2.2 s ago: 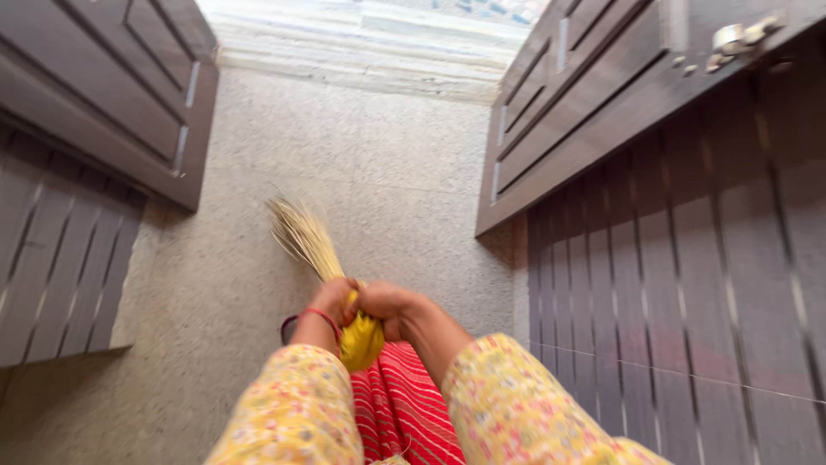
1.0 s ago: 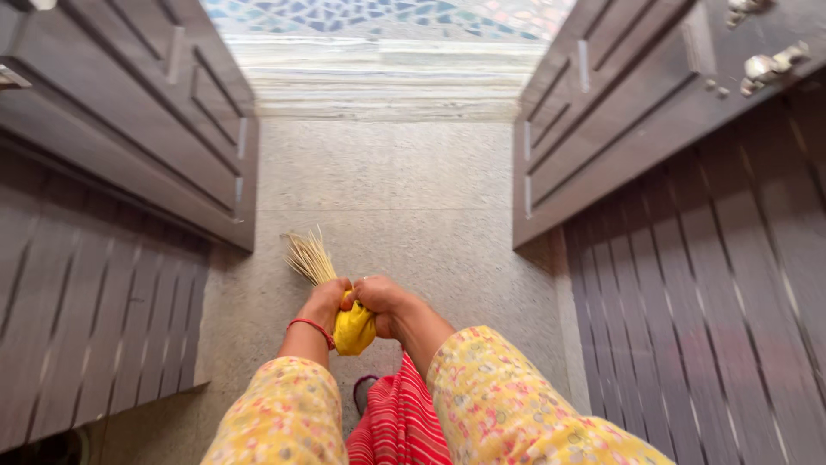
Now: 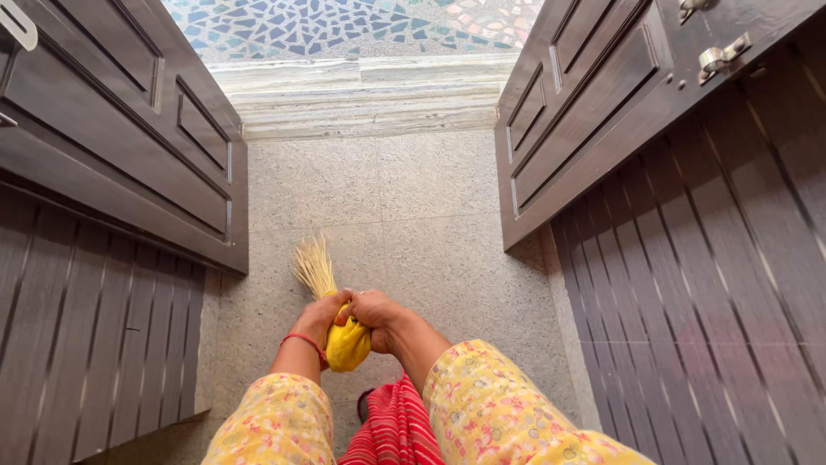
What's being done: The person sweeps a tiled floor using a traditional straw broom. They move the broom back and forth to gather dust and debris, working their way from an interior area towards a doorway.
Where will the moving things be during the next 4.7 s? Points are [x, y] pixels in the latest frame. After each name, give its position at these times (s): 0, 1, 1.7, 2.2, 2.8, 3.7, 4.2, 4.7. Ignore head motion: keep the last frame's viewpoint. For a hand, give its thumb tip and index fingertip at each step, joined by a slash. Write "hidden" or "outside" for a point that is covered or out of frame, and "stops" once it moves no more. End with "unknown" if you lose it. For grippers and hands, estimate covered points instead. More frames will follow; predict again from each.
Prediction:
straw broom with yellow-wrapped handle: [327, 294] [365, 337] [398, 345] [369, 385] outside outside outside [389, 428]
left hand: [349, 294]/[357, 309] [379, 342]/[385, 347] [420, 336]/[415, 351] [383, 390]/[382, 398] [335, 453]/outside outside outside [395, 421]/[393, 427]
right hand: [338, 318]/[332, 313] [377, 374]/[364, 368] [435, 368]/[414, 357] [386, 432]/[375, 380] outside/[328, 442] outside outside outside/[396, 457]

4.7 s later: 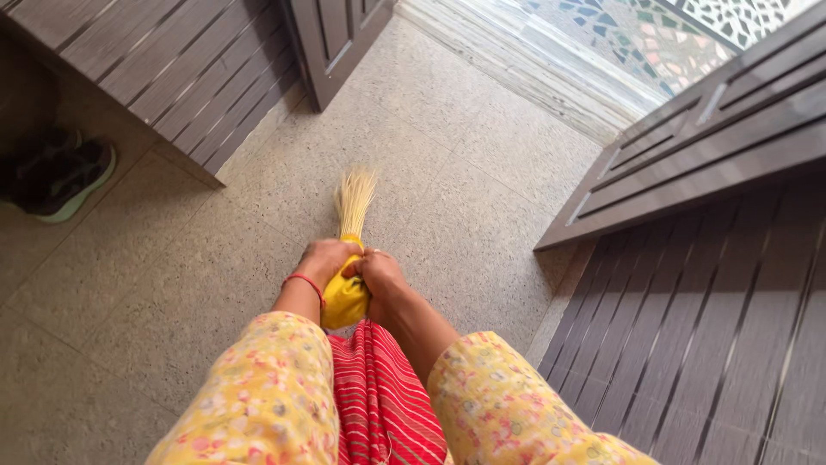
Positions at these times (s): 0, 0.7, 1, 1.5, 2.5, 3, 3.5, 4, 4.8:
straw broom with yellow-wrapped handle: [351, 242] [398, 250] [318, 240] [320, 259] [292, 317] [335, 335] [277, 311] [249, 322] [275, 300]
left hand: [358, 247]/[352, 255] [394, 257]/[392, 269] [328, 252]/[330, 266] [340, 271]/[340, 282] [296, 326]/[296, 334] [337, 350]/[332, 356] [277, 317]/[278, 323] [268, 326]/[264, 336] [280, 318]/[282, 325]
right hand: [345, 271]/[343, 257] [373, 264]/[374, 254] [302, 264]/[297, 255] [331, 286]/[317, 286] [287, 334]/[288, 321] [325, 360]/[320, 356] [257, 326]/[254, 314] [259, 343]/[243, 347] [261, 321]/[240, 314]

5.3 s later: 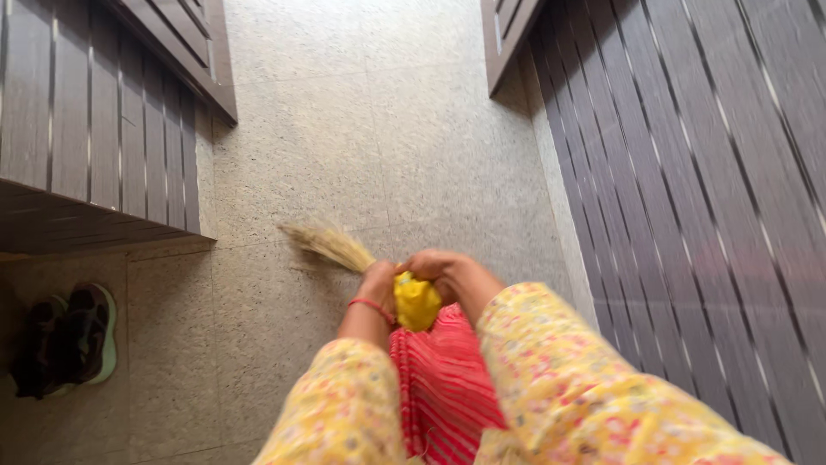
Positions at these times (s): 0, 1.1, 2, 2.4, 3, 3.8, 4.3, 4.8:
straw broom with yellow-wrapped handle: [368, 265] [344, 328] [344, 321] [280, 367] [398, 337] [338, 411] [438, 378] [342, 407]
left hand: [400, 266]/[417, 270] [372, 319]/[368, 323] [356, 316]/[359, 323] [311, 356]/[315, 362] [403, 345]/[413, 351] [379, 377]/[384, 375] [438, 397]/[442, 403] [362, 409]/[358, 414]
right hand: [395, 266]/[385, 287] [381, 326]/[373, 309] [369, 324]/[358, 337] [308, 386]/[303, 368] [383, 366]/[402, 333] [371, 430]/[351, 399] [422, 407]/[425, 377] [368, 446]/[354, 420]

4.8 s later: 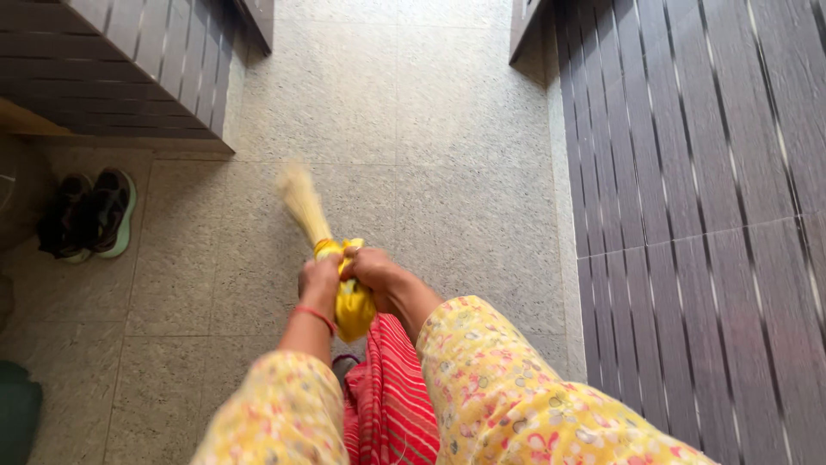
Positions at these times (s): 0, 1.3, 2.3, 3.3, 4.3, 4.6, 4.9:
straw broom with yellow-wrapped handle: [324, 247] [283, 273] [369, 333] [415, 340] [325, 414] [368, 440] [311, 446]
left hand: [341, 256]/[337, 266] [307, 280]/[305, 283] [364, 354]/[373, 344] [408, 359]/[418, 361] [344, 427]/[347, 422] [359, 463]/outside [312, 456]/[320, 459]
right hand: [341, 274]/[332, 258] [304, 290]/[315, 265] [373, 347]/[361, 348] [401, 363]/[425, 336] [341, 437]/[340, 406] [363, 445]/[357, 432] [303, 460]/[289, 452]

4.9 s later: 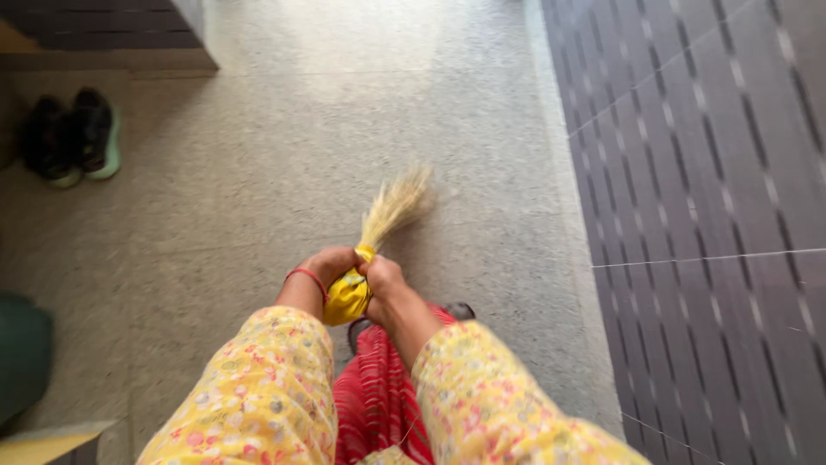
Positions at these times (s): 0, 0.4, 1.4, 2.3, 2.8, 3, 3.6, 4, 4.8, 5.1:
straw broom with yellow-wrapped handle: [365, 252] [330, 275] [403, 295] [455, 328] [343, 374] [354, 411] [476, 414] [407, 432] [505, 445] outside
left hand: [367, 262]/[373, 267] [359, 279]/[343, 284] [405, 302]/[411, 306] [452, 342]/[462, 349] [373, 378]/[353, 378] [388, 390]/[386, 392] [465, 430]/[477, 438] [406, 435]/[410, 433] [501, 464]/outside outside
right hand: [361, 260]/[346, 258] [360, 289]/[346, 289] [411, 308]/[395, 310] [464, 346]/[432, 348] [387, 396]/[370, 407] [396, 422]/[384, 434] [463, 430]/[470, 408] [412, 454]/[399, 437] [512, 464]/[498, 443] outside

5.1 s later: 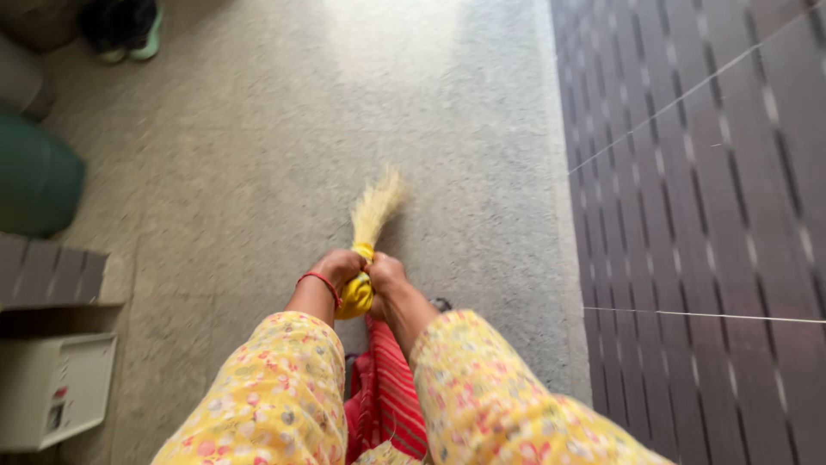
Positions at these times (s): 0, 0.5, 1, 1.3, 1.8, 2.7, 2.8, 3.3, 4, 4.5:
straw broom with yellow-wrapped handle: [363, 248] [332, 315] [408, 296] [369, 293] [353, 342] [346, 345] [300, 367] [347, 392] [394, 374] [366, 421]
left hand: [368, 267]/[372, 272] [366, 310]/[368, 315] [410, 311]/[414, 316] [376, 305]/[376, 314] [377, 326]/[379, 333] [352, 354]/[356, 360] [316, 368]/[317, 374] [376, 385]/[383, 386] [399, 387]/[400, 393] [385, 418]/[384, 422]
right hand: [361, 262]/[356, 249] [362, 320]/[353, 296] [406, 306]/[393, 296] [366, 303]/[356, 293] [380, 336]/[370, 322] [359, 358]/[335, 371] [332, 375]/[314, 372] [384, 404]/[373, 385] [399, 399]/[419, 368] [394, 427]/[384, 407]

